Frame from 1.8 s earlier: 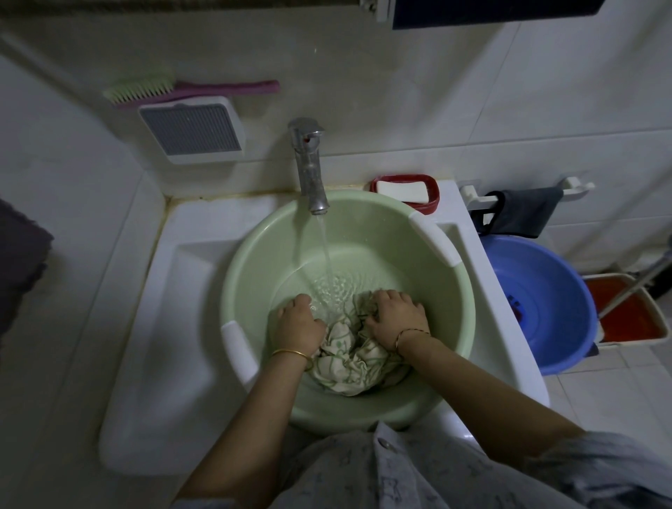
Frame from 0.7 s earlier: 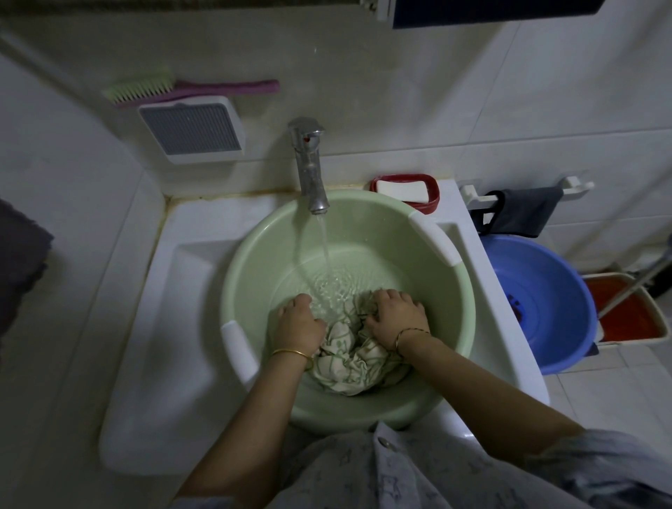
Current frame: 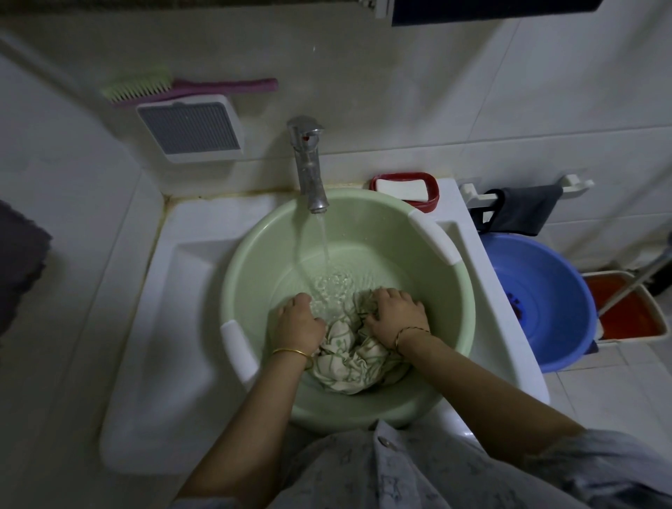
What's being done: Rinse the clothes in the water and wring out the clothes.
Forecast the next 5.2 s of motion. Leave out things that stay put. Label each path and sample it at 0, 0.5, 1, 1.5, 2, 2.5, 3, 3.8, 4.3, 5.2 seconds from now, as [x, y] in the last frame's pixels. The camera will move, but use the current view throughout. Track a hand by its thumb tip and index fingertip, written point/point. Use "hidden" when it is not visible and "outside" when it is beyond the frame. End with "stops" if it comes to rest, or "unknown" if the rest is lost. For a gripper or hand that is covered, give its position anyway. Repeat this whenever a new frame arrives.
cream patterned garment with green trim: [352, 355] [352, 355] [352, 354] [352, 355] [352, 354] [353, 355] [352, 354] [352, 355] [354, 354] [367, 340]
left hand: [316, 319]/[307, 299] [316, 319]/[307, 298] [317, 318]/[308, 298] [318, 318]/[307, 298] [317, 319]/[307, 298] [319, 319]/[307, 298] [317, 319]/[307, 298] [319, 319]/[308, 299] [311, 302]/[302, 281] [300, 278]/[298, 255]
right hand: [368, 312]/[376, 292] [368, 312]/[375, 291] [367, 312]/[376, 291] [368, 311]/[376, 290] [368, 312]/[375, 291] [368, 312]/[375, 291] [368, 311]/[374, 291] [366, 312]/[376, 290] [367, 283]/[368, 269] [311, 127]/[312, 124]

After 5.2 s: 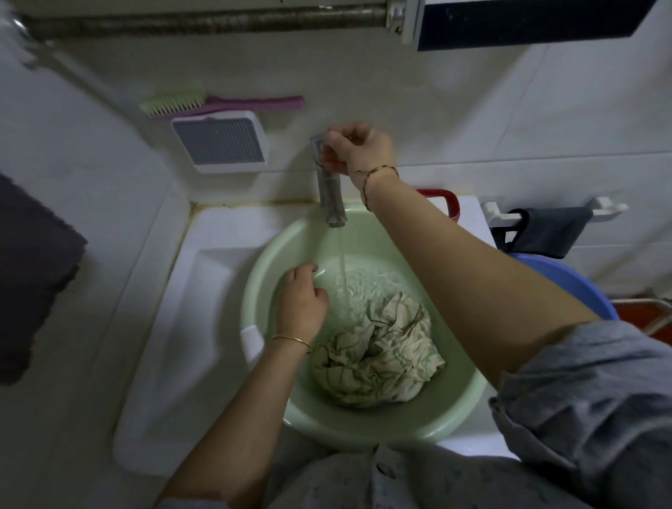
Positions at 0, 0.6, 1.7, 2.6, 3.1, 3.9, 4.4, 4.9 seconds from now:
cream patterned garment with green trim: [380, 357] [380, 357] [380, 357] [380, 357] [380, 357] [356, 345] [352, 354] [341, 343]
left hand: [315, 290]/[314, 267] [312, 294]/[311, 271] [312, 296]/[312, 273] [312, 297]/[312, 275] [316, 303]/[316, 287] [333, 313]/[311, 316] [327, 340]/[323, 302] [323, 274]/[355, 295]
right hand: [333, 144]/[335, 142] [341, 136]/[338, 137] [340, 139]/[339, 128] [338, 138]/[339, 129] [338, 143]/[339, 126] [366, 317]/[385, 307] [345, 330]/[342, 290] [329, 293]/[344, 317]

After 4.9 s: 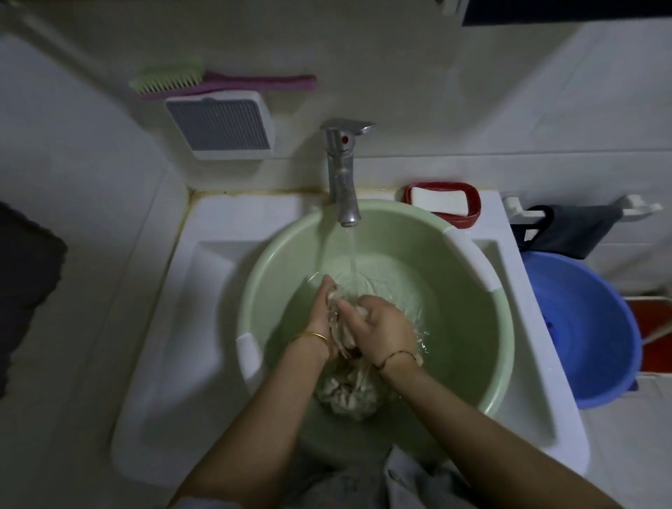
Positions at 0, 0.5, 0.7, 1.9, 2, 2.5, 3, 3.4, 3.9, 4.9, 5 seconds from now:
cream patterned garment with green trim: [351, 352] [372, 344] [382, 339] [349, 318] [352, 320] [367, 326] [361, 332] [365, 315] [387, 323] [406, 300] [410, 301]
left hand: [332, 273]/[366, 297] [354, 299]/[348, 308] [356, 312]/[334, 288] [342, 292]/[344, 289] [325, 266]/[344, 282] [352, 284]/[366, 303] [329, 332]/[328, 294] [356, 344]/[364, 334] [386, 360]/[383, 331] [364, 290]/[360, 288] [363, 277]/[365, 268]
right hand: [339, 298]/[354, 323] [375, 277]/[386, 269] [391, 229]/[394, 192] [374, 306]/[370, 269] [349, 304]/[352, 282] [370, 266]/[376, 277] [376, 332]/[362, 295] [376, 366]/[376, 340] [398, 283]/[402, 289] [441, 216]/[424, 236] [456, 194]/[433, 224]

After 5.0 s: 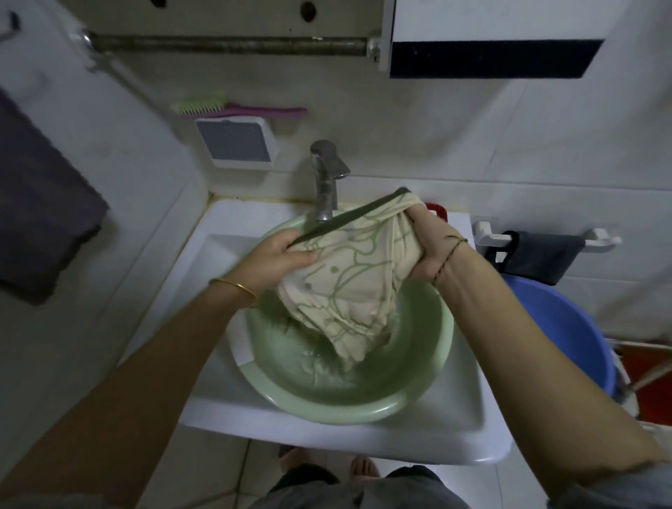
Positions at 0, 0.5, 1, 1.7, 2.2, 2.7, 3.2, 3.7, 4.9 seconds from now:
cream patterned garment with green trim: [349, 275] [357, 304] [358, 325] [343, 338] [336, 340] [348, 342] [337, 348] [335, 341] [329, 309]
left hand: [318, 256]/[319, 248] [318, 283]/[311, 269] [338, 299]/[331, 282] [313, 316]/[304, 286] [311, 291]/[309, 281] [329, 286]/[337, 296] [304, 305]/[303, 283] [304, 292]/[318, 291] [307, 258]/[299, 255]
right hand: [392, 198]/[370, 217] [411, 244]/[414, 249] [378, 288]/[394, 279] [357, 288]/[356, 272] [338, 292]/[342, 283] [334, 264]/[340, 275] [335, 306]/[330, 286] [300, 275]/[306, 290] [362, 270]/[372, 270]

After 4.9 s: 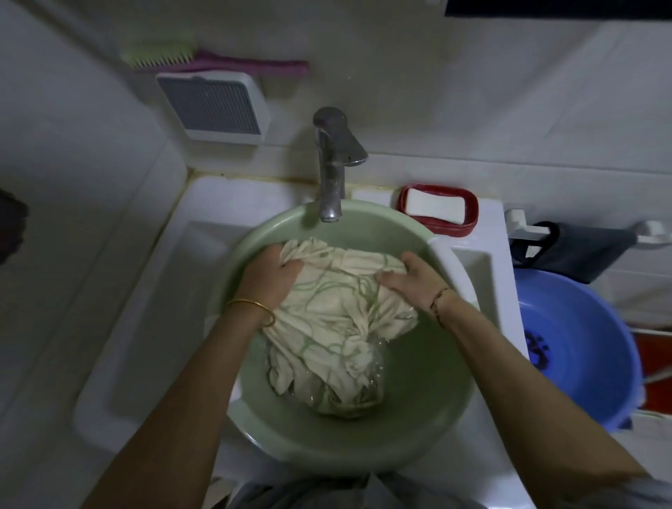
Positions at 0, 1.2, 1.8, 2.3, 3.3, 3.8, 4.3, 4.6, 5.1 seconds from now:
cream patterned garment with green trim: [334, 320] [343, 357] [348, 361] [338, 339] [341, 312] [341, 319] [332, 313] [323, 300] [339, 316]
left hand: [307, 260]/[298, 253] [333, 292]/[345, 304] [338, 324]/[314, 306] [312, 286]/[298, 266] [284, 303]/[289, 307] [300, 284]/[303, 300] [319, 345]/[308, 311] [303, 288]/[319, 287] [334, 280]/[353, 294]
right hand: [375, 274]/[386, 271] [325, 278]/[327, 293] [357, 302]/[351, 283] [350, 286]/[354, 253] [348, 249]/[328, 258] [374, 237]/[359, 254] [346, 311]/[336, 273] [344, 292]/[348, 269] [337, 268]/[345, 271]

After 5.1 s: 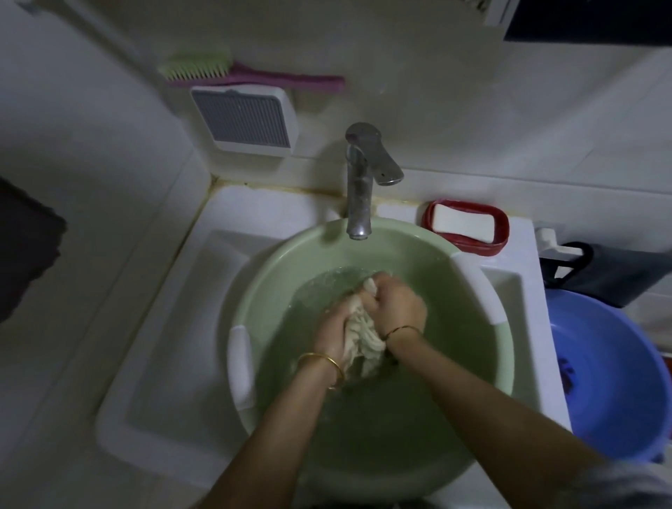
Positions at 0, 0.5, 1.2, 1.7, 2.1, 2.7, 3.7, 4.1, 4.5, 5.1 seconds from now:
cream patterned garment with green trim: [362, 334] [350, 331] [358, 340] [354, 346] [341, 356] [354, 358] [363, 335] [349, 368] [358, 363] [360, 361]
left hand: [359, 296]/[378, 312] [345, 350]/[325, 314] [350, 306]/[347, 311] [341, 338]/[333, 311] [329, 284]/[352, 298] [339, 354]/[329, 318] [352, 324]/[348, 285] [340, 325]/[313, 305] [314, 314]/[321, 295] [326, 317]/[323, 290]
right hand: [362, 283]/[369, 287] [368, 315]/[381, 278] [362, 297]/[378, 292] [393, 313]/[388, 284] [317, 296]/[328, 313] [354, 329]/[356, 297] [364, 318]/[374, 287] [371, 342]/[357, 310] [407, 304]/[410, 289] [394, 300]/[397, 301]

